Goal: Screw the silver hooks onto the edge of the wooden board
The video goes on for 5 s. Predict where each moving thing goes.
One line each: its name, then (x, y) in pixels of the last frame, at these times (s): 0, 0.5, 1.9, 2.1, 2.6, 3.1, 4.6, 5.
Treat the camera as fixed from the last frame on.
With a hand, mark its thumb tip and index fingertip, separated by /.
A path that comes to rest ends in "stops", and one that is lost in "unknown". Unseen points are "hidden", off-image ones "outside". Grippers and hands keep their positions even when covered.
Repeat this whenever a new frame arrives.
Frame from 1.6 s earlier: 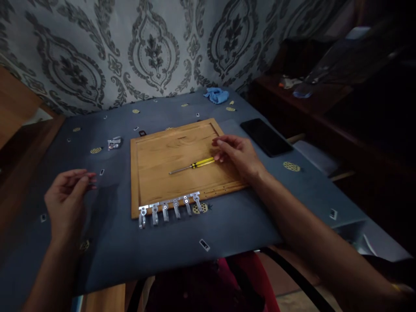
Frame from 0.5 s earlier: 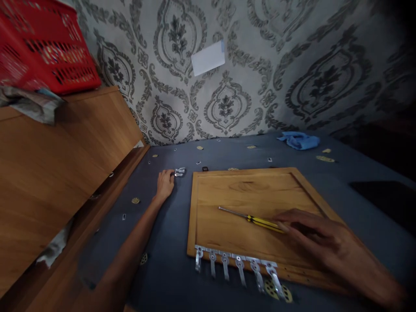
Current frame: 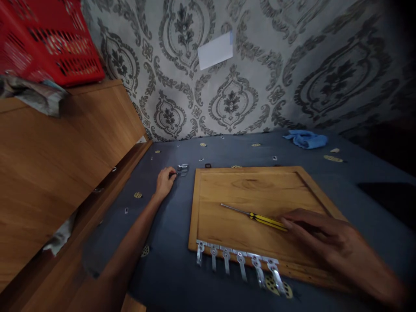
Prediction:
silver hook: (181, 172) (182, 178) (230, 219) (239, 223) (259, 233) (261, 236) (278, 238) (307, 281)
left hand: (179, 174)/(176, 168) (179, 180)/(178, 174) (223, 214)/(225, 210) (232, 217)/(234, 213) (233, 216)/(236, 216) (237, 223)/(244, 226) (247, 232)/(261, 227) (280, 279)/(284, 247)
right hand: (283, 222)/(283, 227) (282, 222)/(280, 227) (250, 230)/(240, 225) (249, 233)/(245, 235) (261, 240)/(272, 253) (267, 237)/(271, 246) (273, 242)/(279, 251) (310, 291)/(316, 308)

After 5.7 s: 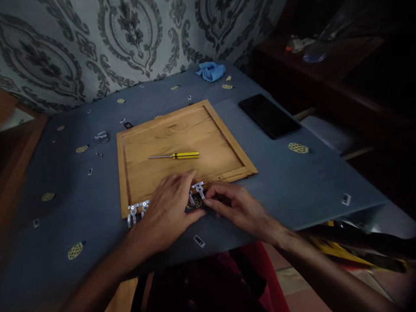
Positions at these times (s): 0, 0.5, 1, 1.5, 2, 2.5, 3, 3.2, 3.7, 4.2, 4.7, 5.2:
left hand: (198, 206)/(199, 174) (200, 204)/(199, 172) (203, 199)/(202, 173) (202, 201)/(200, 173) (199, 201)/(198, 176) (197, 201)/(196, 176) (197, 202)/(196, 177) (197, 202)/(196, 176) (197, 203)/(196, 177) (201, 206)/(189, 166) (200, 205)/(191, 167) (197, 202)/(192, 168)
right hand: (203, 200)/(208, 208) (203, 200)/(208, 208) (204, 200)/(209, 207) (216, 187)/(207, 184) (217, 189)/(202, 184) (221, 190)/(203, 185) (222, 197)/(201, 188) (222, 196)/(201, 188) (221, 194)/(203, 193) (220, 194)/(203, 193) (215, 198)/(203, 194) (213, 198)/(201, 194)

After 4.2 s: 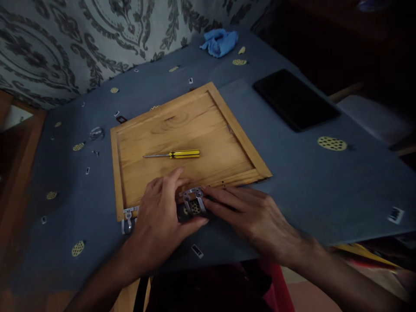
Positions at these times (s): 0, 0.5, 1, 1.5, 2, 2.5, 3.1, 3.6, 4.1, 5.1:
left hand: (199, 214)/(185, 170) (198, 212)/(187, 172) (195, 209)/(189, 173) (197, 210)/(192, 175) (196, 208)/(191, 175) (197, 208)/(193, 176) (108, 167)/(112, 163) (100, 158)/(95, 153) (105, 154)/(99, 148) (103, 163)/(99, 157)
right hand: (221, 204)/(201, 201) (215, 207)/(201, 201) (212, 208)/(199, 202) (214, 207)/(201, 202) (212, 206)/(202, 202) (215, 207)/(202, 203) (213, 211)/(198, 202) unknown

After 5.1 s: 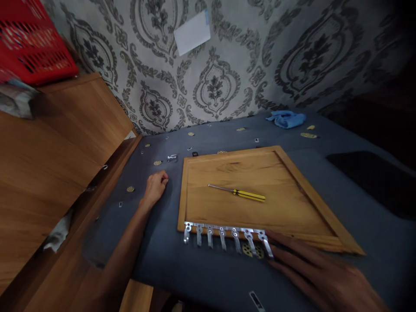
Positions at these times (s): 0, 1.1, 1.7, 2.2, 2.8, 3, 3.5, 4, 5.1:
left hand: (171, 178)/(168, 173) (225, 210)/(224, 211) (250, 225)/(251, 230) (256, 229)/(260, 236) (259, 231)/(264, 238) (259, 231)/(263, 238) (259, 229)/(267, 228) (264, 255)/(263, 220) (266, 255)/(260, 223)
right hand: (283, 263)/(262, 248) (278, 260)/(267, 252) (277, 260)/(264, 251) (278, 259)/(267, 252) (277, 260)/(269, 256) (276, 262)/(269, 257) (276, 260)/(268, 254) (277, 262)/(264, 250) (285, 252)/(262, 235)

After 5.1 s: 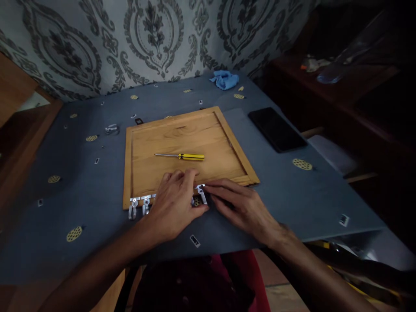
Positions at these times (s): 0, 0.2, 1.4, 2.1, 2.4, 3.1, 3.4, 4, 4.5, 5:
yellow-handled screwdriver: (181, 156) (181, 156) (186, 154) (227, 161) (225, 161) (217, 165) (201, 165) (207, 165) (206, 170) (211, 166)
right hand: (215, 196)/(199, 188) (212, 195)/(198, 188) (201, 156)/(202, 155) (244, 131)/(240, 142) (242, 132)/(238, 144) (227, 145)/(221, 146) (194, 167)/(199, 167) (208, 166)/(200, 158) (208, 172)/(197, 156) (213, 159)/(208, 154)

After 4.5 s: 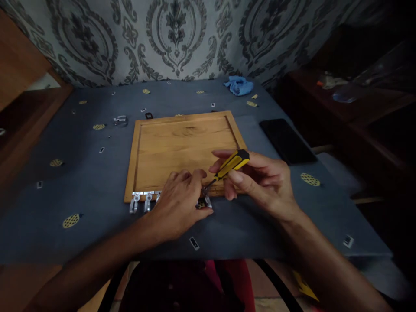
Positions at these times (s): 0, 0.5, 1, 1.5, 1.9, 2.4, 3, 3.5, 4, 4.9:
yellow-handled screwdriver: (222, 172) (227, 169) (222, 172) (220, 173) (219, 173) (229, 171) (222, 172) (221, 173) (231, 174) (221, 173)
right hand: (226, 174)/(213, 157) (230, 162)/(225, 156) (222, 169)/(220, 167) (220, 176)/(214, 163) (218, 175)/(213, 157) (226, 168)/(233, 169) (222, 170)/(215, 153) (223, 175)/(216, 159) (225, 173)/(239, 171) (223, 173)/(218, 163)

